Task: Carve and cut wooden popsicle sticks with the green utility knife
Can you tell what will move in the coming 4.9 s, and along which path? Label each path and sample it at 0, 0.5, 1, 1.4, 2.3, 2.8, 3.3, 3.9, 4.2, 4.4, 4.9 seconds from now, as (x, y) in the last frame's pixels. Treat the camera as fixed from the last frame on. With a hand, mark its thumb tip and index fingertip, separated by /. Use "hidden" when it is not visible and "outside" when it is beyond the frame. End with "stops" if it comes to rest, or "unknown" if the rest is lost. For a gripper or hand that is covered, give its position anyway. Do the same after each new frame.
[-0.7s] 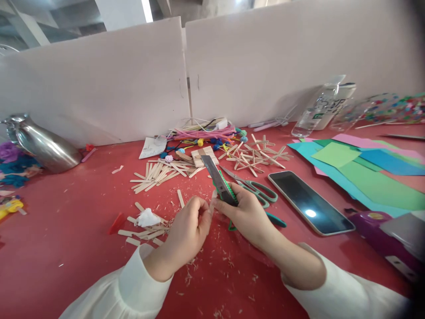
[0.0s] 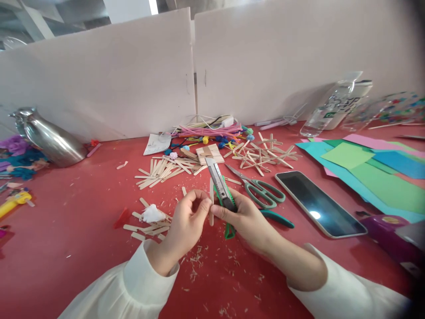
green utility knife: (223, 194) (227, 191) (225, 196) (226, 195) (221, 199) (217, 207) (224, 195) (226, 202) (221, 207) (223, 210) (225, 219)
wooden popsicle stick: (212, 203) (217, 198) (211, 197) (207, 193) (206, 195) (204, 197) (206, 195) (183, 183) (185, 182) stops
left hand: (209, 198)/(207, 206) (201, 197)/(197, 213) (212, 200)/(211, 206) (205, 194)/(204, 204) (208, 197)/(203, 208) (208, 202)/(195, 211) (202, 200)/(200, 207) (190, 189)/(190, 197) (189, 192)/(192, 201) stops
right hand: (210, 207)/(217, 204) (213, 203)/(221, 204) (211, 203)/(216, 207) (212, 203)/(222, 209) (218, 208)/(227, 215) (224, 216)/(224, 218) (213, 206)/(220, 211) (221, 211)/(217, 199) (224, 216)/(213, 196) (226, 216)/(213, 194) (216, 211)/(207, 201)

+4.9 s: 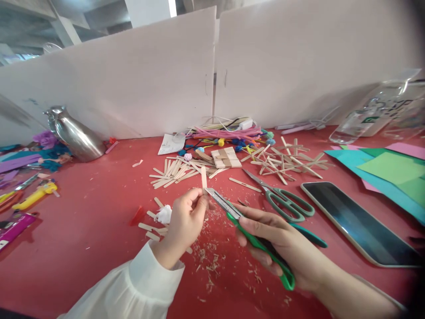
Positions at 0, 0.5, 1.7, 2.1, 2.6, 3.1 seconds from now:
green utility knife: (247, 229) (244, 216) (242, 216) (239, 217) (249, 209) (242, 211)
left hand: (208, 195)/(210, 207) (207, 195)/(209, 209) (204, 198)/(206, 211) (204, 197)/(202, 212) (207, 199)/(204, 216) (208, 198)/(205, 216)
right hand: (238, 219)/(225, 206) (242, 226)/(231, 203) (250, 219)/(231, 203) (251, 219)/(230, 205) (258, 218)/(240, 200) (257, 219)/(237, 201)

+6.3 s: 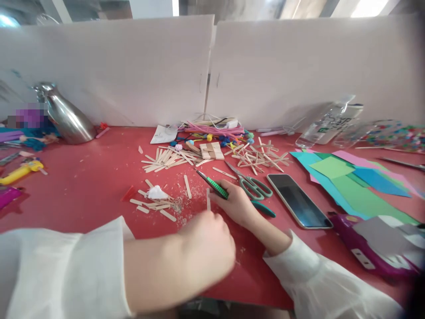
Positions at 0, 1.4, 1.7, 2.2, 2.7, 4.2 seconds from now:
green utility knife: (214, 185) (238, 183) (237, 181) (244, 194) (252, 207) (248, 201)
wooden popsicle stick: (209, 200) (209, 211) stops
left hand: (202, 238)/(207, 236) (198, 201)/(200, 207) (193, 199)/(203, 202) (202, 258)/(214, 218) (200, 264)/(215, 217) (201, 264)/(213, 220)
right hand: (212, 195)/(212, 190) (223, 184)/(225, 177) (223, 184)/(225, 185) (220, 197)/(218, 198) (219, 206)/(213, 204) (248, 214)/(244, 186)

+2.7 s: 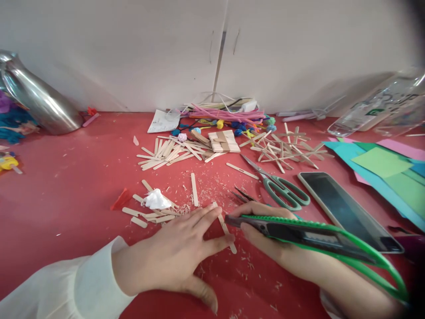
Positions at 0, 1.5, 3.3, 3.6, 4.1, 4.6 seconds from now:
green utility knife: (299, 233) (293, 225) (282, 254) (282, 251) (279, 249) (279, 254)
left hand: (221, 318)/(235, 237) outside/(232, 240) outside/(237, 243) outside/(237, 244) outside/(237, 244) outside/(238, 244)
right hand: (242, 225)/(232, 219) (298, 248)/(283, 198) (295, 265)/(263, 236) (284, 259)/(258, 234) (312, 264)/(265, 243) (302, 263)/(260, 244)

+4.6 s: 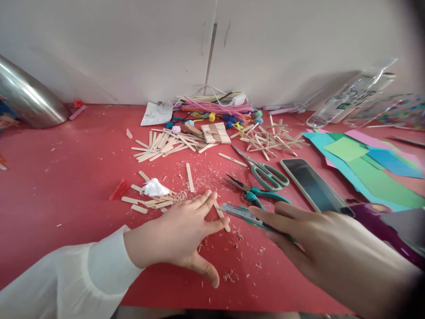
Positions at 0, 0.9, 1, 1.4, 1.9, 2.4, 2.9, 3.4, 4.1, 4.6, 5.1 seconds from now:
left hand: (222, 296)/(229, 220) (219, 286)/(228, 221) stops
right hand: (280, 227)/(248, 217) (296, 233)/(256, 216) (297, 233)/(256, 214) unknown

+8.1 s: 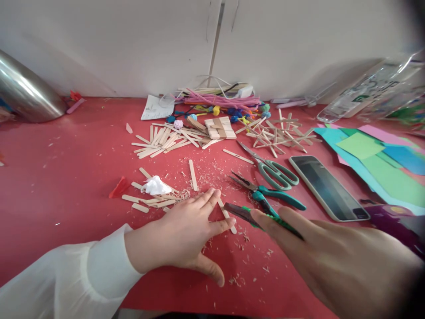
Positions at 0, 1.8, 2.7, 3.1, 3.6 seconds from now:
green utility knife: (266, 221) hidden (267, 224) (272, 228) (268, 229)

